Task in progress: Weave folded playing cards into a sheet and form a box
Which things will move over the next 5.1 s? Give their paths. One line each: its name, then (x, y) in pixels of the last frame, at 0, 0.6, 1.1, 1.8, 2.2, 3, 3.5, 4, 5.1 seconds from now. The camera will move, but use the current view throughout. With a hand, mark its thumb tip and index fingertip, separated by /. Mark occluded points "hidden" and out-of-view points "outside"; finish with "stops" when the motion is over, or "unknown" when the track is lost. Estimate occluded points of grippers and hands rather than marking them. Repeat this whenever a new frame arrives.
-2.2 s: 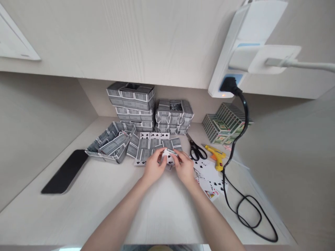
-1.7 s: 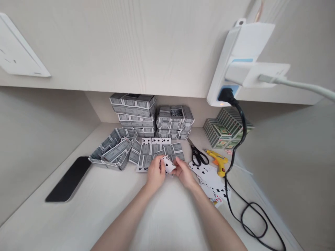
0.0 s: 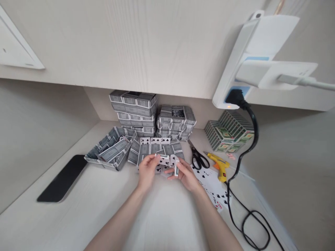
folded grey-backed playing card: (163, 162) (169, 164) (170, 167) (169, 170) (170, 168) (171, 167) (173, 162) (168, 157) (169, 166)
folded grey-backed playing card: (175, 165) (181, 159) (181, 160) (175, 167) (174, 166) (174, 166) (175, 162) (170, 158) (171, 166)
left hand: (159, 157)/(158, 158) (168, 165)/(166, 165) (171, 177)/(171, 177) (171, 178)/(171, 176) (171, 178)/(171, 176) (174, 176)/(172, 175) (168, 161)/(174, 170) (171, 169)/(166, 155) (164, 172)/(169, 158)
right hand: (177, 164)/(172, 159) (184, 160)/(178, 155) (184, 159)/(178, 158) (175, 163)/(172, 167) (173, 164)/(171, 165) (177, 162)/(172, 164) (173, 172)/(175, 156) (177, 165)/(176, 153) (172, 165)/(176, 167)

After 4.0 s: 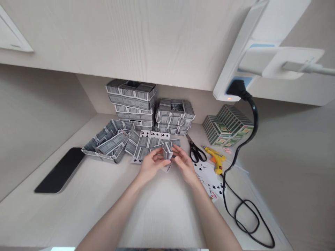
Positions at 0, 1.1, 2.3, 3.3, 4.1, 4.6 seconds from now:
folded grey-backed playing card: (166, 150) (167, 158) (166, 155) (167, 165) (171, 159) (155, 147)
folded grey-backed playing card: (169, 151) (169, 158) (168, 155) (168, 165) (172, 159) (156, 147)
left hand: (169, 161)/(165, 148) (162, 164)/(167, 151) (169, 160)/(164, 148) (165, 158)/(166, 163) (169, 160)/(165, 168) (151, 148)/(154, 154)
right hand: (175, 158)/(174, 146) (170, 158)/(174, 160) (171, 159)/(171, 158) (170, 159)/(171, 168) (177, 156)/(174, 162) (184, 153)/(183, 158)

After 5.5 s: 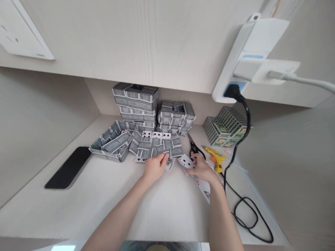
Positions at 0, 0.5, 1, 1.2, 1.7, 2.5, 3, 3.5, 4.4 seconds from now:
two of spades card: hidden (181, 174) (180, 174) (180, 175) (174, 160) (166, 156) (171, 158) stops
three of spades card: (186, 162) (189, 159) (194, 151) (194, 151) (193, 148) (171, 157) (177, 157) stops
ace of spades card: hidden (187, 170) (180, 175) stops
red hearts playing card: hidden hidden (192, 167) (193, 167) (202, 168) stops
left hand: (168, 157)/(166, 163) (173, 164)/(172, 165) (181, 185)/(184, 167) (181, 184)/(185, 168) (176, 170)/(173, 154) (172, 161)/(165, 148) (166, 154)/(167, 156) (168, 156)/(168, 154) (166, 155)/(167, 158)
right hand: (187, 171)/(191, 159) (189, 163)/(193, 156) (189, 155)/(196, 149) (188, 155)/(196, 148) (188, 152)/(194, 148) (170, 165)/(166, 161) (177, 155)/(177, 157) (176, 157)/(177, 155) (176, 157)/(174, 155)

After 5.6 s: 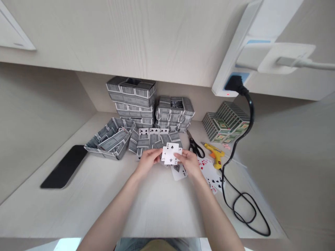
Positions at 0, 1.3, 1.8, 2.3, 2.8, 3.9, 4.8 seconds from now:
two of spades card: (171, 153) (170, 155) (169, 156) (167, 158) (168, 158) (166, 159) (171, 155)
left hand: (163, 150)/(164, 158) (167, 153)/(166, 158) (165, 153)/(165, 159) (163, 152)/(160, 163) (163, 152)/(161, 161) (160, 150)/(157, 162) (169, 157)/(166, 159)
right hand: (175, 154)/(174, 152) (173, 156)/(173, 155) (171, 158)/(172, 156) (169, 161)/(170, 158) (169, 162)/(172, 160) (169, 161)/(169, 157) (175, 155)/(175, 152)

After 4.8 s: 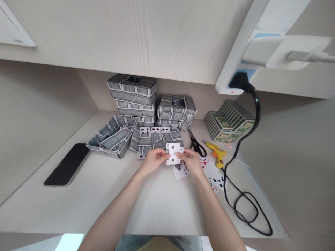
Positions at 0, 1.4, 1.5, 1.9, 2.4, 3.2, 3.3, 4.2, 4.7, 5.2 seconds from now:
left hand: (171, 156)/(167, 158) (171, 158)/(174, 158) (172, 159)/(175, 155) (172, 161)/(177, 151) (174, 163)/(178, 153) (172, 161)/(175, 153) (171, 159)/(173, 153) (169, 156)/(170, 156) (171, 158)/(169, 164) (169, 157)/(168, 163)

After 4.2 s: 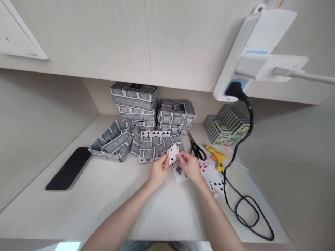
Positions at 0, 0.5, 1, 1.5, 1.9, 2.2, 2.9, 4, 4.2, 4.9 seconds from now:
two of spades card: (173, 154) (172, 154) (172, 154) (171, 154) (171, 158) (171, 158) (170, 162) stops
three of spades card: (175, 153) (174, 154) (173, 154) (171, 155) (170, 158) (171, 158) (170, 162) (171, 163) (169, 164) (169, 160)
left hand: (170, 159)/(171, 160) (172, 162)/(170, 168) (170, 161)/(168, 167) (172, 157)/(171, 155) (173, 160)/(172, 154) (172, 160)/(171, 158) (165, 157)/(167, 153) (163, 157)/(166, 157) (162, 158)/(166, 159) (166, 157)/(167, 153)

